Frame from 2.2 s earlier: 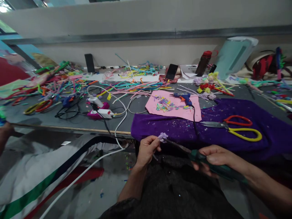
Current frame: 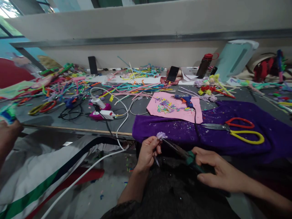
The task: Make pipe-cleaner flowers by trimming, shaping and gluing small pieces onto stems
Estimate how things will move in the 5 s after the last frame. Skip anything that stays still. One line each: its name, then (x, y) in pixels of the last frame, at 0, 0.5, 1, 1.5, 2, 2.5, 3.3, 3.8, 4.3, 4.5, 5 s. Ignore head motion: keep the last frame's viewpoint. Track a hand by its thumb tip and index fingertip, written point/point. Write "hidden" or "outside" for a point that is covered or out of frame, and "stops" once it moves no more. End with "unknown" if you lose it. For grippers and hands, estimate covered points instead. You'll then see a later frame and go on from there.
lavender pipe-cleaner flower: (161, 136) (161, 136) (162, 137) (161, 134) (161, 136) (154, 133) (141, 115) (145, 113) (151, 121) (148, 121) (157, 130)
green-handled scissors: (191, 159) (191, 160) (192, 160) (191, 158) (192, 160) (192, 163) (185, 152) (173, 135) (182, 140) (186, 145) (191, 155)
left hand: (159, 138)/(160, 144) (159, 139)/(160, 145) (159, 139)/(159, 145) (159, 137)/(161, 143) (159, 139)/(160, 145) (152, 136)/(155, 141) (141, 120)/(144, 123) (148, 122)/(149, 120) (154, 126)/(156, 128) (151, 127)/(154, 128) (155, 136)/(157, 141)
right hand: (200, 178)/(206, 176) (199, 177)/(206, 177) (204, 166)/(197, 175) (203, 173)/(204, 175) (205, 176)/(208, 177) (205, 188)/(212, 181) (198, 178)/(195, 168) (177, 153)/(173, 145) (188, 159)/(181, 151) (193, 171)/(188, 159) (206, 188)/(194, 166)

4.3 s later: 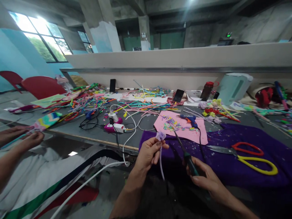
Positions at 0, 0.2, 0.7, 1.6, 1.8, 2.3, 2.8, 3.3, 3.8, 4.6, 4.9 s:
lavender pipe-cleaner flower: (160, 136) (157, 137) (164, 146) (169, 150) (169, 150) (169, 150) (169, 149) (168, 149) (168, 150) (167, 149) (166, 148)
green-handled scissors: (188, 159) (192, 165) (198, 177) (198, 178) (198, 178) (197, 177) (196, 177) (195, 176) (196, 176) (196, 173) (194, 172)
left hand: (162, 142)/(164, 144) (160, 142)/(162, 143) (162, 151)/(164, 157) (165, 155)/(168, 154) (164, 155)/(168, 154) (165, 155)/(168, 154) (164, 155)/(168, 154) (165, 155)/(168, 154) (164, 154)/(167, 152) (164, 153)/(166, 153) (164, 152)/(165, 157)
right hand: (194, 178)/(187, 170) (200, 193)/(194, 180) (216, 218)/(201, 190) (216, 211)/(207, 195) (215, 212)/(207, 196) (212, 209)/(207, 195) (212, 208)/(206, 195) (209, 205)/(205, 195) (212, 200)/(209, 198) (214, 183)/(205, 186) (213, 190)/(202, 189)

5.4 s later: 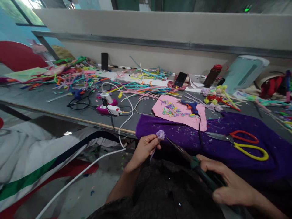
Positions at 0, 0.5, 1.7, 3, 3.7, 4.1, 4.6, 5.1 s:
lavender pipe-cleaner flower: (161, 135) (163, 139) (164, 141) (158, 136) (161, 136) stops
left hand: (160, 139)/(160, 146) (161, 142)/(162, 149) (160, 143)/(164, 142) (157, 139)/(160, 142) stops
right hand: (216, 202)/(207, 183) (209, 201)/(207, 183) (217, 180)/(203, 179) (208, 199)/(209, 187) (203, 194)/(206, 183) (201, 192)/(205, 183) (199, 189)/(204, 181) (199, 186)/(204, 181)

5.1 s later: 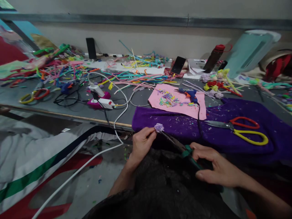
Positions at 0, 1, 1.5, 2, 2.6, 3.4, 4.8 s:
lavender pipe-cleaner flower: (159, 128) (159, 128) (160, 131) (162, 133) (161, 130) (160, 129) (158, 128)
right hand: (197, 176)/(203, 170) (196, 173)/(202, 171) (207, 169)/(204, 171) (206, 162)/(197, 166) (202, 168)/(204, 167) (200, 173)/(204, 171) (197, 177)/(203, 175)

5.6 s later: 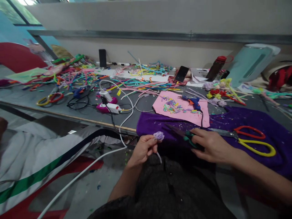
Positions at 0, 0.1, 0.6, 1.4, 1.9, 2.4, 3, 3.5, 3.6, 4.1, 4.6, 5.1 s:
lavender pipe-cleaner flower: (159, 136) (160, 138) (178, 150) (183, 150) (183, 148) (182, 148) (182, 150) (182, 150) (182, 150) (173, 140) (162, 121) (165, 117)
green-handled scissors: (188, 137) (185, 132) (185, 127) stops
left hand: (158, 138)/(160, 143) (159, 140)/(162, 145) (176, 150)/(176, 158) (180, 151)/(178, 159) (179, 151)/(178, 156) (178, 151)/(180, 153) (178, 152)/(178, 159) (178, 152)/(175, 160) (178, 153)/(175, 160) (171, 143)/(172, 147) (164, 126)/(167, 128) (164, 123)/(168, 124)
right hand: (195, 150)/(196, 147) (192, 143)/(193, 141) (189, 167)/(176, 140) (184, 162)/(178, 149) (190, 154)/(183, 144) (188, 151)/(183, 150) (186, 152)/(183, 151) (189, 152)/(187, 152) (187, 151)/(186, 152) (202, 146)/(198, 144) (170, 139)/(168, 141) (169, 131)/(171, 136)

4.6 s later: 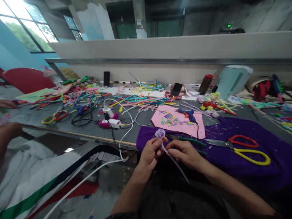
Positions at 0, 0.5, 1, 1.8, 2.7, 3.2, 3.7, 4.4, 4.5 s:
lavender pipe-cleaner flower: (160, 134) (163, 130) (162, 134) (163, 136) (168, 133) (167, 136) (167, 140) stops
left hand: (163, 139)/(165, 141) (162, 136)/(167, 137) (168, 141)/(167, 140) (170, 141)/(169, 138) (173, 140)/(174, 139) (175, 144)/(174, 143) (176, 146)/(174, 144) stops
right hand: (168, 152)/(167, 153) (167, 143)/(169, 148) (169, 145)/(171, 149) (172, 145)/(170, 149) (177, 145)/(177, 152) (176, 148)/(174, 151) (177, 150)/(174, 152) (179, 152)/(176, 152) (179, 153)/(177, 154)

